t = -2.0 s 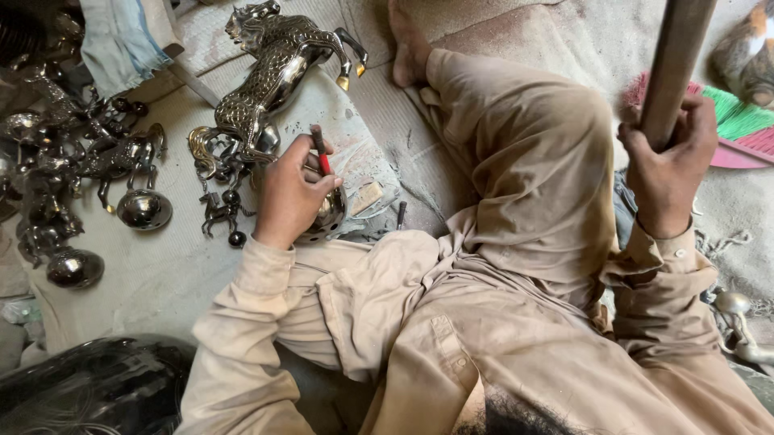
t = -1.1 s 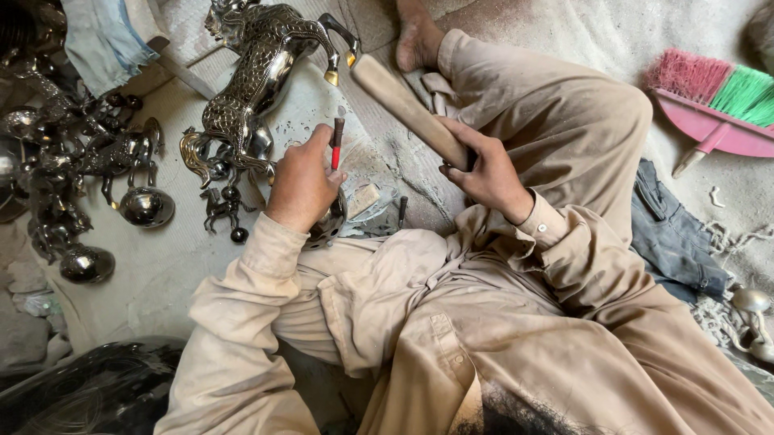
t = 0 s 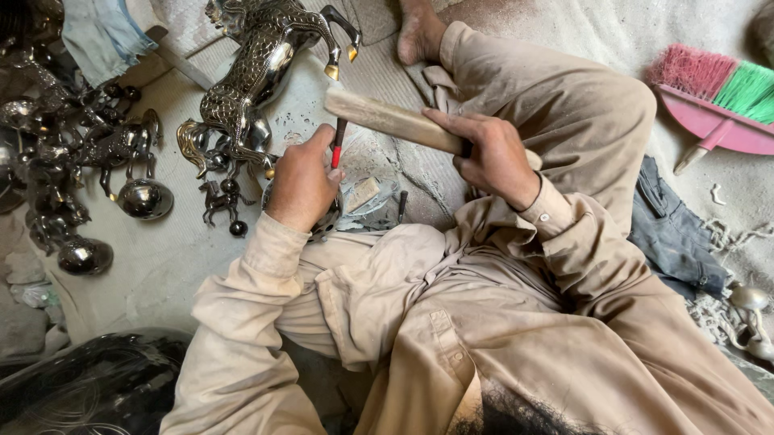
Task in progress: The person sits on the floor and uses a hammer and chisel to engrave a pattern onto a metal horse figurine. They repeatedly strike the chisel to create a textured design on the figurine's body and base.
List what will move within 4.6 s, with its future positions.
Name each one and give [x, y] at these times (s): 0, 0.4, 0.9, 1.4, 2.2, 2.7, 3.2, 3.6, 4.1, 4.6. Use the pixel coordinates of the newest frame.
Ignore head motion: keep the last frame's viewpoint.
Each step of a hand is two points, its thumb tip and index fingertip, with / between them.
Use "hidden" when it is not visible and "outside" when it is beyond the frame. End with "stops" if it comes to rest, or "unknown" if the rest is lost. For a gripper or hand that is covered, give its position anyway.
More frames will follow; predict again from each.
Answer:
wooden mallet stick: [429, 132] [420, 121] [427, 134] [420, 137] [417, 135] [416, 139] [416, 135] [388, 111] [415, 135] [408, 113]
small chisel with red band: [337, 147] [338, 149] [336, 150] [329, 155] [328, 163] [334, 167] [313, 156] [320, 158] stops
left hand: [344, 171]/[333, 144] [343, 173]/[334, 148] [340, 176]/[331, 151] [337, 181]/[328, 144] [336, 184]/[326, 158] [338, 188]/[328, 166] [330, 175]/[319, 146] [329, 187]/[321, 153] [332, 187]/[330, 151] [331, 189]/[327, 155]
right hand: [459, 155]/[432, 102] [459, 159]/[430, 107] [463, 166]/[433, 119] [454, 166]/[425, 115] [453, 161]/[426, 109] [454, 170]/[431, 121] [447, 169]/[429, 118] [416, 162]/[404, 104] [452, 161]/[419, 116] [452, 164]/[418, 121]

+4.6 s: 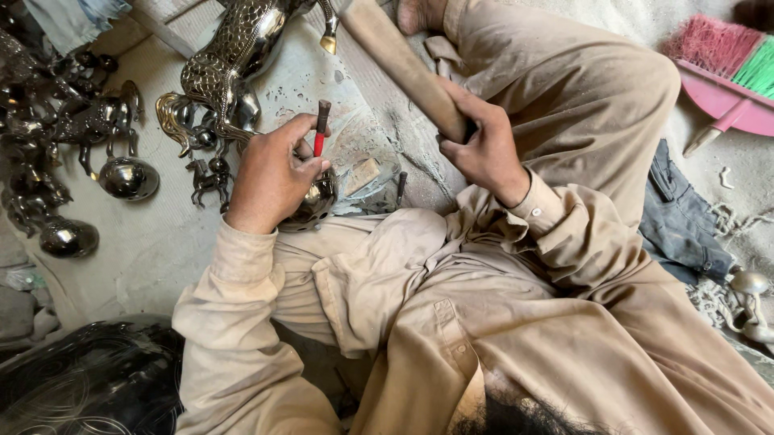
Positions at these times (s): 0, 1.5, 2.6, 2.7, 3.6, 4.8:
wooden mallet stick: [415, 82] [431, 114] [369, 85] [372, 85] [395, 93] [417, 115]
small chisel with red band: [321, 135] [322, 146] [294, 156] [295, 153] [296, 149] [309, 158]
left hand: [328, 166]/[324, 128] [332, 171]/[323, 138] [314, 165]/[286, 142] [313, 165]/[291, 143] [311, 164]/[294, 134] [322, 170]/[311, 146]
right hand: [459, 142]/[426, 92] [459, 140]/[434, 88] [422, 104]/[377, 51] [426, 111]/[378, 59] [437, 114]/[393, 63] [451, 123]/[410, 72]

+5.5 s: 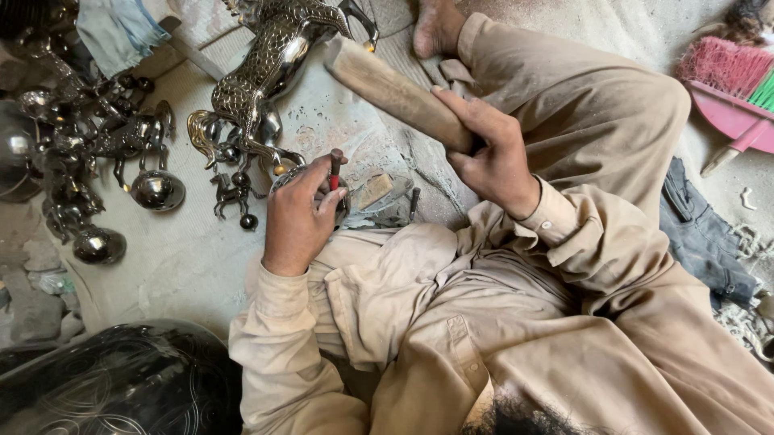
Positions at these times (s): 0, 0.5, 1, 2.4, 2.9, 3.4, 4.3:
wooden mallet stick: [421, 110] [427, 162] [389, 114] [364, 98] [419, 139] [385, 125] [394, 147]
small chisel with red band: [335, 176] [292, 177] [309, 175] [303, 178] [286, 185] [293, 183] [310, 208]
left hand: [342, 193]/[337, 158] [319, 193]/[293, 160] [327, 198]/[314, 158] [321, 195]/[308, 167] [309, 198]/[292, 169] [313, 202]/[296, 172] [323, 216]/[313, 201]
right hand: [454, 146]/[430, 94] [441, 168]/[402, 135] [443, 137]/[400, 92] [432, 126]/[379, 88] [437, 140]/[387, 117] [407, 118]/[356, 91] [421, 148]/[364, 126]

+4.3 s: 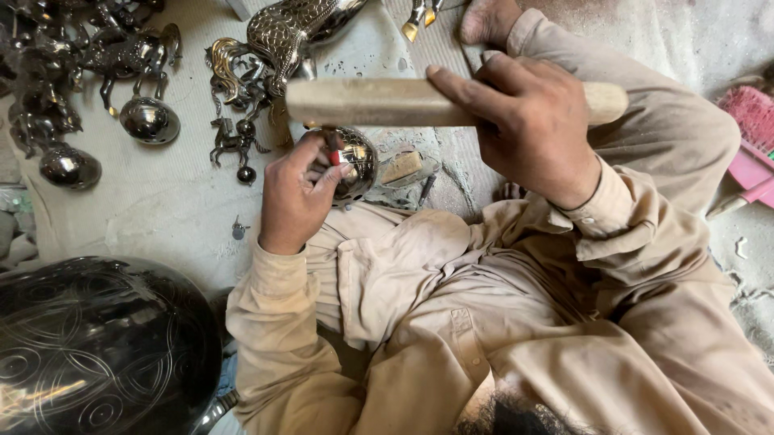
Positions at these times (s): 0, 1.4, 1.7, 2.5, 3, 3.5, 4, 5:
wooden mallet stick: [453, 103] [457, 94] [446, 84] [465, 97] [447, 95] [465, 118] [467, 122] [388, 42]
small chisel with red band: [335, 152] [335, 134] [331, 139] [330, 143] [330, 151] [334, 156] [342, 163] [311, 134]
left hand: [347, 164]/[340, 146] [347, 159]/[341, 125] [347, 161]/[340, 132] [344, 164]/[337, 139] [345, 166]/[337, 140] [346, 172]/[338, 151] [350, 180]/[344, 159] [335, 145]/[312, 117]
right hand: [477, 112]/[433, 70] [486, 112]/[451, 61] [487, 109]/[458, 64] [488, 114]/[462, 65] [495, 123]/[465, 74] [492, 123]/[458, 81] [492, 130]/[459, 92] [433, 42]/[356, 16]

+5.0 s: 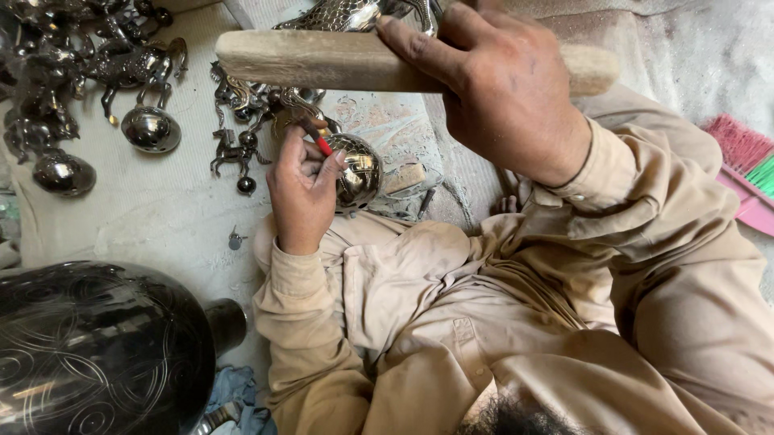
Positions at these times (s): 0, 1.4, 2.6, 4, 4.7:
wooden mallet stick: [414, 63] [450, 87] [468, 111] [510, 138] [509, 73]
small chisel with red band: [321, 141] [326, 148] [336, 157] hidden [342, 137]
left hand: [342, 154]/[323, 126] [345, 160]/[328, 132] [353, 167]/[342, 148] outside [368, 149]/[342, 120]
right hand: [454, 67]/[388, 37] [460, 91]/[408, 55] [479, 114]/[424, 80] [502, 189]/[502, 137] [536, 129]/[522, 51]

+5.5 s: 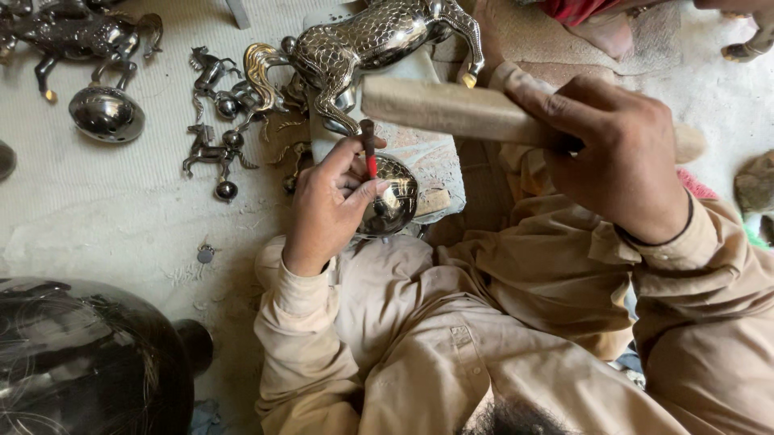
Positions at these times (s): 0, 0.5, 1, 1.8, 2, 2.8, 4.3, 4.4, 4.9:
wooden mallet stick: [526, 121] [473, 74] [518, 99] [500, 90] [498, 80] [494, 121] [471, 91] [520, 114] [483, 94]
small chisel with red band: [370, 156] [349, 161] [359, 155] [347, 160] [339, 159] [355, 182] [358, 161] [362, 162] [353, 163]
left hand: [386, 183]/[376, 145] [378, 177]/[356, 147] [379, 175]/[368, 145] [369, 180]/[355, 152] [365, 176]/[347, 152] [370, 188]/[357, 176] [380, 185]/[373, 153] [379, 186]/[371, 150] [376, 185]/[364, 159]
right hand: [545, 134]/[508, 86] [489, 94]/[445, 47] [493, 91]/[468, 51] [494, 100]/[451, 68] [488, 92]/[434, 54] [488, 125]/[434, 98] [518, 109]/[478, 68] [521, 118]/[477, 81] [517, 107]/[475, 66]

